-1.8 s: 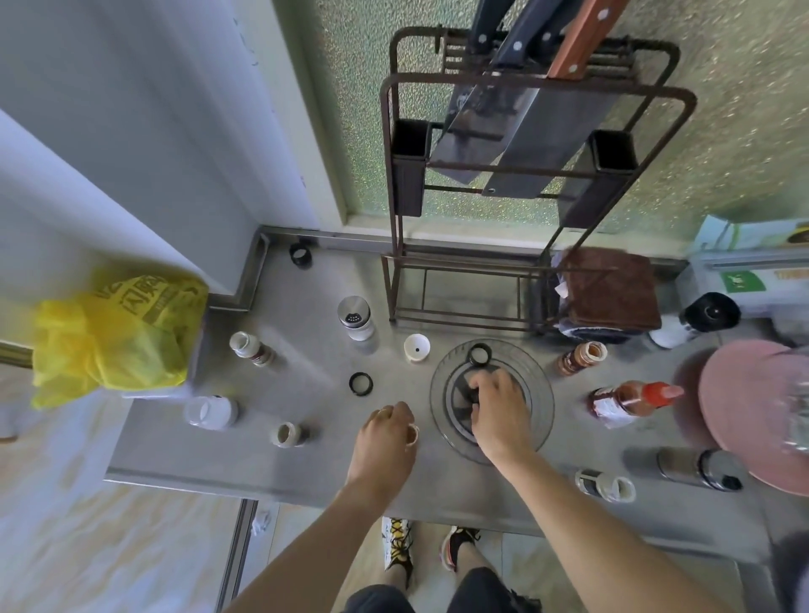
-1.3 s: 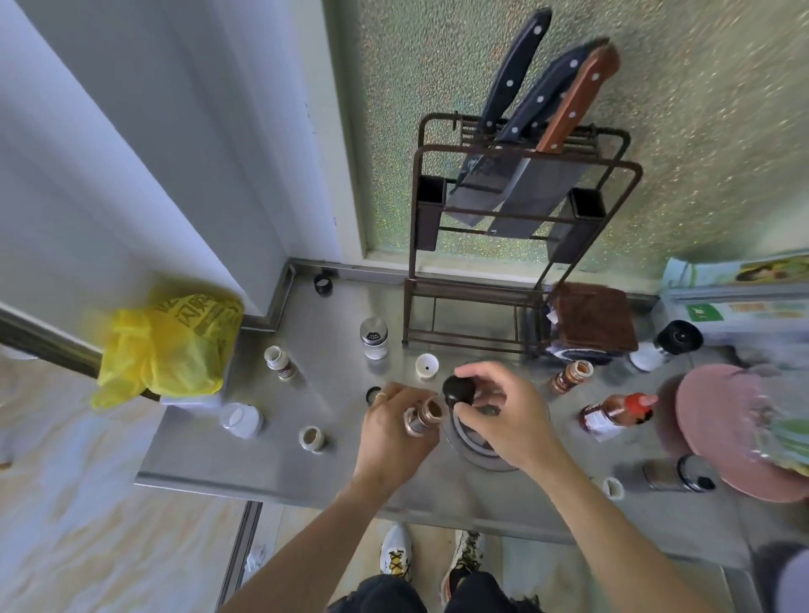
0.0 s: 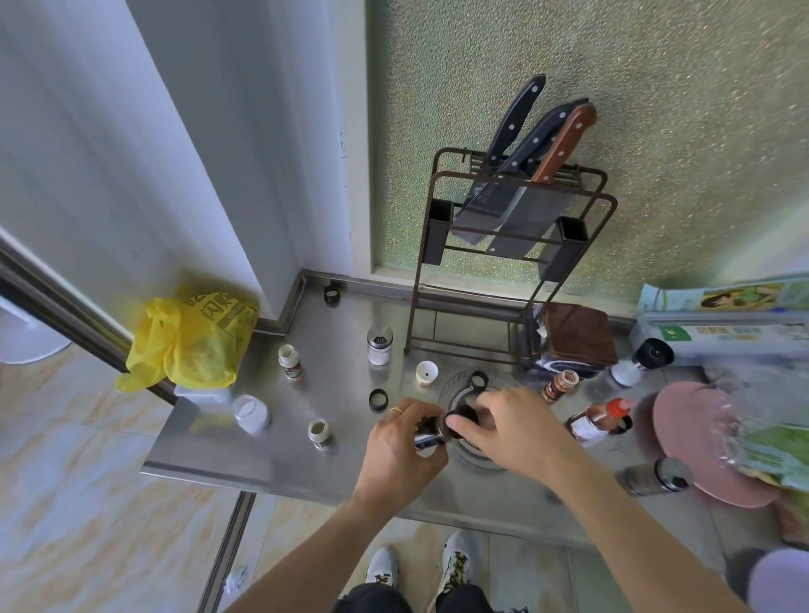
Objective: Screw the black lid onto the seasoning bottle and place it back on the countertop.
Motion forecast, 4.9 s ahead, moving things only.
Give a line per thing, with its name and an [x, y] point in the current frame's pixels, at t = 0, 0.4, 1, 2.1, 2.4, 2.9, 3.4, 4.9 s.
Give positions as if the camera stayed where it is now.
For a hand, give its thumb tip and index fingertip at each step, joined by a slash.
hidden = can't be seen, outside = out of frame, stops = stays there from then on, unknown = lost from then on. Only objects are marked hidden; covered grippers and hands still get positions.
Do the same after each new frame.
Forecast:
small dark-label glass spice bottle: [431, 434] [429, 435] [423, 436] [410, 450] stops
black screw lid: [461, 421] [458, 424] [448, 426] [414, 438] stops
small dark-label glass spice bottle: [320, 435] [320, 435] [320, 435] [320, 435] [339, 421] [373, 395] [413, 365] [450, 392]
black screw lid: [478, 380] [478, 380] [478, 380] [478, 380] [478, 380] [469, 378] [463, 349] [483, 380]
left hand: [442, 448]/[443, 419] [437, 451]/[440, 423] [431, 450]/[431, 424] [404, 453]/[410, 433] [351, 438]/[363, 408] [334, 428]/[345, 420] [429, 374]/[420, 354] [468, 403]/[471, 367]
right hand: [449, 422]/[484, 427] [453, 443]/[449, 409] [438, 429]/[453, 412] [403, 440]/[415, 420] [440, 399]/[454, 385] [470, 388]/[475, 371] [449, 360]/[458, 340] [482, 399]/[465, 364]

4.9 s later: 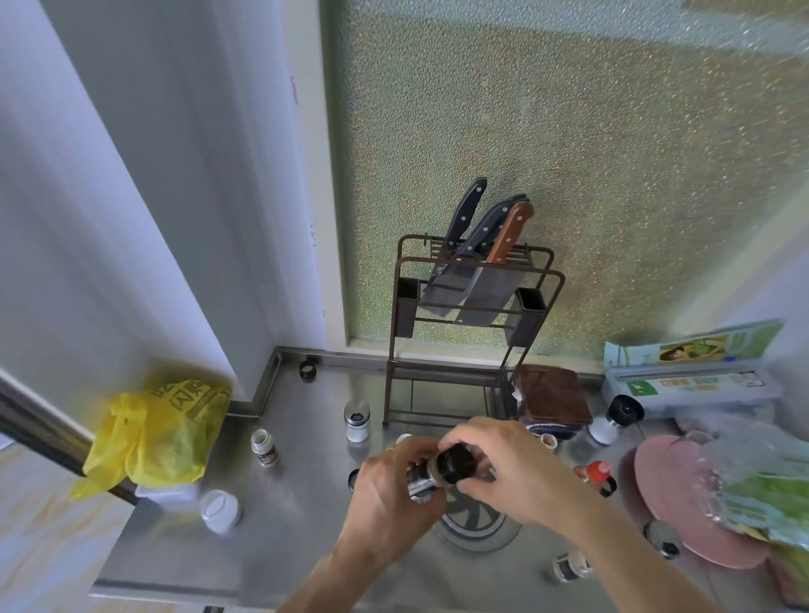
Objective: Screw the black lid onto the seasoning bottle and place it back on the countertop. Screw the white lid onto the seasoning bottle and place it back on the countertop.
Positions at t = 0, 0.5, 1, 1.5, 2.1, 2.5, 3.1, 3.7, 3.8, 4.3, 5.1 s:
small dark-label glass spice bottle: [425, 476] [418, 479] [430, 483] [420, 474] [400, 468] [335, 482] [311, 534] stops
black screw lid: [456, 463] [448, 461] [456, 458] [447, 456] [427, 451] [345, 465] [312, 515] stops
clear bottle of white seasoning: [220, 511] [220, 511] [220, 511] [220, 511] [220, 511] [220, 511] [220, 511] [220, 511] [220, 511] [220, 511] [266, 446]
cream-white screw lid: [404, 439] [404, 439] [404, 439] [404, 439] [404, 439] [404, 439] [404, 439] [404, 439] [397, 444] [347, 450] [282, 400]
left hand: [443, 489]/[443, 450] [434, 496]/[441, 455] [439, 479]/[442, 446] [434, 481]/[433, 443] [413, 474]/[412, 440] [343, 489]/[337, 459] [312, 538]/[312, 511] [338, 450]/[328, 439] [330, 448]/[319, 438] [241, 492]/[221, 477] [283, 455]/[266, 421]
right hand: [456, 483]/[437, 447] [434, 469]/[444, 456] [462, 478]/[442, 445] [437, 467]/[446, 447] [432, 473]/[418, 432] [336, 479]/[338, 451] [323, 518]/[311, 496] [410, 456]/[396, 427] [411, 454]/[393, 427] [339, 460]/[343, 443] [291, 425]/[287, 380]

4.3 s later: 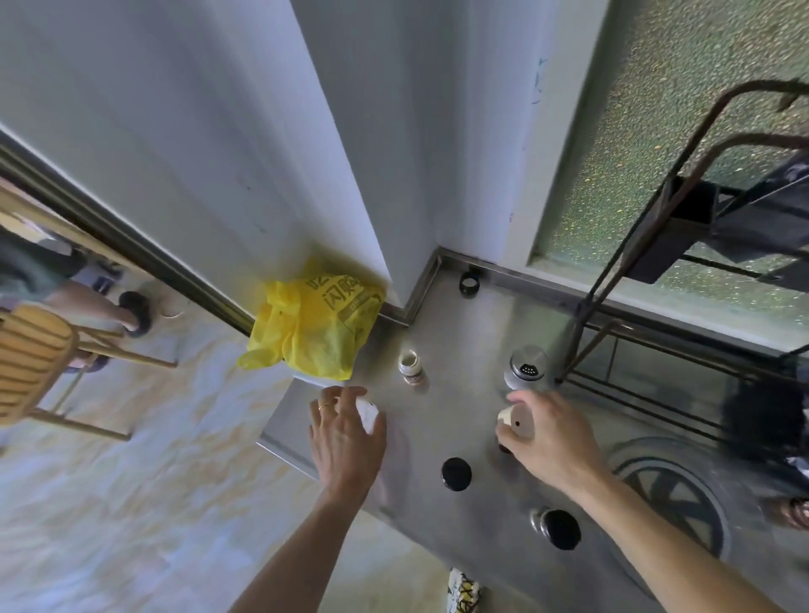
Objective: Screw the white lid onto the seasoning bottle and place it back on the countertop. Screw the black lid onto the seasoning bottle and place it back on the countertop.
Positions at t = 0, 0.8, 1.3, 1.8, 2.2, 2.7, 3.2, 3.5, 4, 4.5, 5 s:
clear bottle of white seasoning: [365, 415] [422, 412] [574, 517] [597, 543] [602, 611] [612, 548] [580, 513] [471, 420] [388, 430] [399, 439] [399, 439]
cream-white screw lid: [514, 422] [455, 418] outside outside outside outside outside [529, 451] [387, 420] [388, 426] [388, 432]
small dark-label glass spice bottle: [411, 367] [411, 367] [411, 367] [411, 367] [411, 367] [411, 367] [411, 367] [411, 367] [411, 367] [411, 367] [431, 372]
black screw lid: [504, 446] [504, 446] [504, 446] [504, 446] [504, 446] [504, 446] [504, 446] [504, 446] [504, 446] [504, 446] [497, 423]
left hand: [382, 416]/[364, 395] [442, 447]/[425, 389] [615, 612]/[618, 491] outside/[651, 525] outside outside/[674, 529] [649, 584]/[630, 479] [539, 478]/[516, 395] [399, 445]/[387, 413] [429, 397]/[405, 363] [443, 375]/[433, 351]
right hand: [499, 428]/[507, 404] [469, 434]/[474, 359] [722, 612]/[639, 487] outside/[698, 558] outside outside/[750, 585] outside/[666, 501] [504, 455]/[531, 397] [490, 464]/[486, 437] [521, 472]/[499, 428] [499, 428]/[499, 405]

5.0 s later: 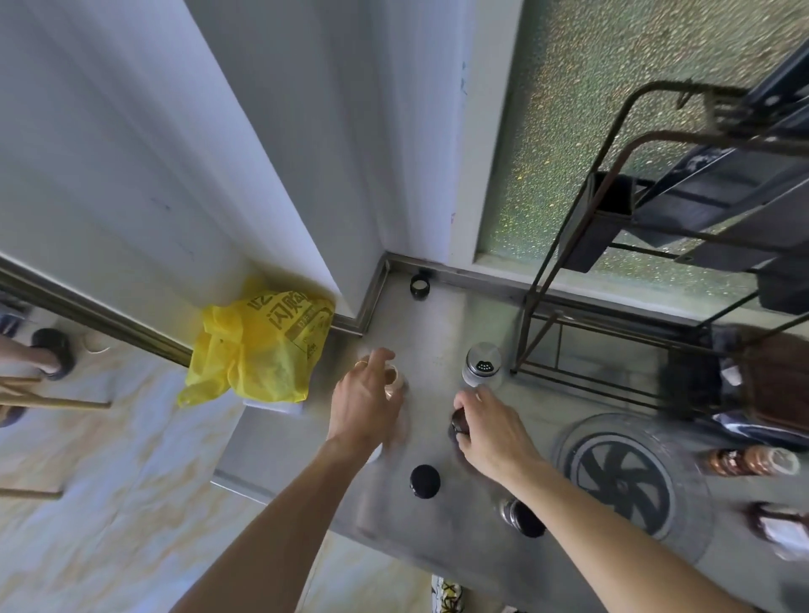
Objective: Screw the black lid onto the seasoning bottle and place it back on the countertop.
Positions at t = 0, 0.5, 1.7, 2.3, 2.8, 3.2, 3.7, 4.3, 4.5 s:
small dark-label glass spice bottle: [391, 380] [541, 373] [752, 593] [721, 577] [680, 591] [658, 564] [530, 468] [504, 444] [505, 443]
black screw lid: [460, 422] [613, 329] outside outside outside [794, 603] [562, 462] [511, 436] [512, 436]
left hand: [403, 382]/[390, 359] [558, 415]/[561, 358] outside/[797, 560] outside/[778, 582] outside outside/[722, 584] [547, 500]/[555, 463] [444, 396]/[467, 375] [421, 320]/[436, 295]
right hand: [463, 428]/[460, 405] [618, 381]/[657, 327] outside outside outside outside [549, 491]/[562, 447] [514, 451]/[509, 423] [499, 467]/[506, 419]

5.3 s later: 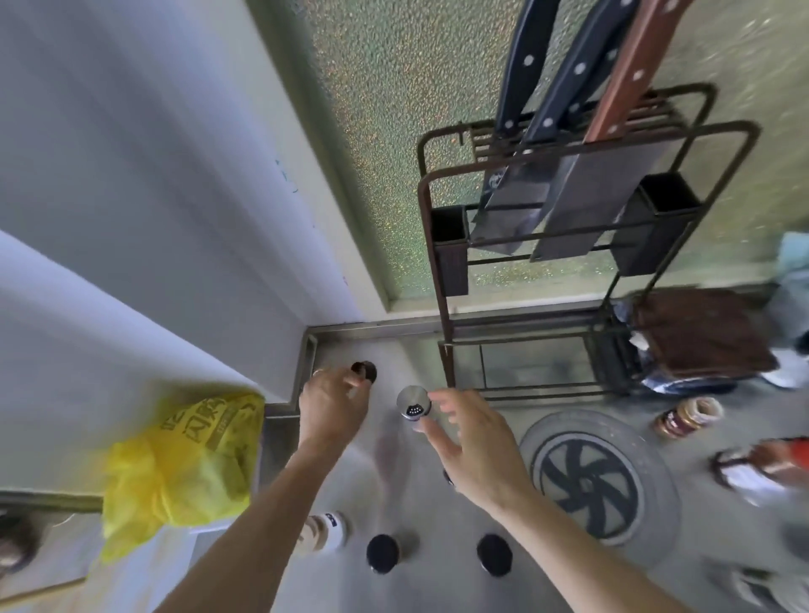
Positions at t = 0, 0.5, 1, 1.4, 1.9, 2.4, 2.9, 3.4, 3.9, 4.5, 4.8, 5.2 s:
small dark-label glass spice bottle: [769, 589] [772, 590] [775, 591] [790, 596] outside outside outside outside [759, 581] stops
black screw lid: [363, 373] [740, 496] outside outside outside outside outside outside [793, 579] stops
glass bottle of orange spice: [686, 417] [686, 417] [686, 417] [686, 417] [686, 417] [686, 417] [686, 417] [686, 417] [686, 417] [686, 417] [691, 414] [738, 406]
black screw lid: [808, 456] [808, 456] [808, 456] [808, 456] [808, 456] [808, 456] [808, 456] [808, 456] [808, 456] [808, 456] [779, 441] outside
left hand: [361, 381]/[359, 385] [762, 550]/[756, 545] outside/[800, 577] outside outside outside outside outside [803, 606]/[792, 576] [720, 468]/[718, 412] [701, 429]/[712, 390] [796, 416]/[772, 392]
right hand: [422, 415]/[425, 396] [764, 516]/[749, 479] outside outside outside outside outside outside [808, 607]/[801, 565] outside outside/[790, 437] outside

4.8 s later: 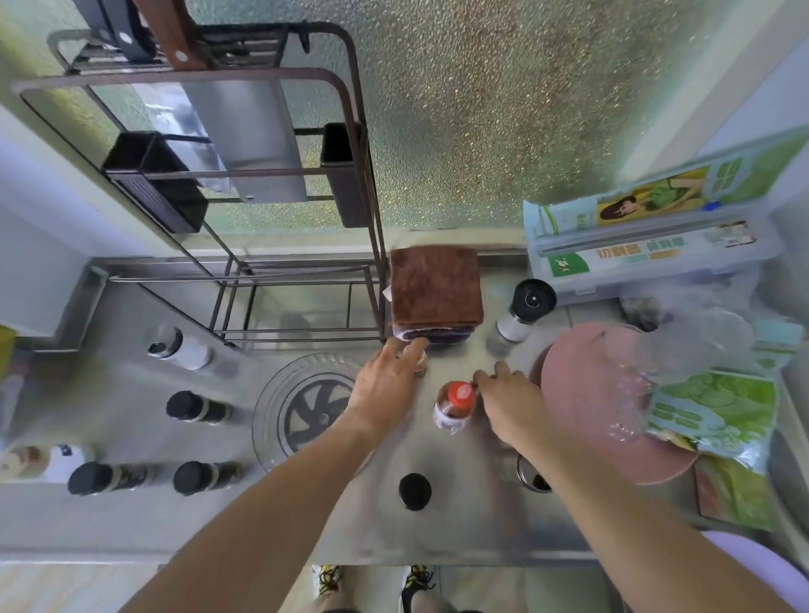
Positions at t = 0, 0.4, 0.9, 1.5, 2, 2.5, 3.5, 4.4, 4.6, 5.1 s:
glass bottle of orange spice: [416, 360] [416, 354] [411, 307] [347, 489] [381, 522] [374, 533] [398, 473] [511, 411] [511, 410] [517, 409]
black screw lid: [483, 384] [499, 354] [458, 244] [435, 453] [433, 543] outside [442, 531] [525, 397] stops
left hand: [403, 372]/[422, 340] [432, 362]/[420, 341] [427, 359]/[414, 297] [310, 444]/[401, 489] [374, 572]/[433, 491] [381, 487]/[450, 537] [401, 437]/[449, 423] [472, 405]/[469, 376] [461, 411]/[457, 374] [467, 422]/[452, 371]
right hand: [500, 403]/[486, 381] [499, 366]/[496, 342] [455, 298]/[460, 202] [503, 505]/[388, 425] [436, 606]/[407, 484] outside [391, 581]/[405, 429] [520, 413]/[522, 388] [519, 413]/[521, 387] [529, 470]/[552, 430]

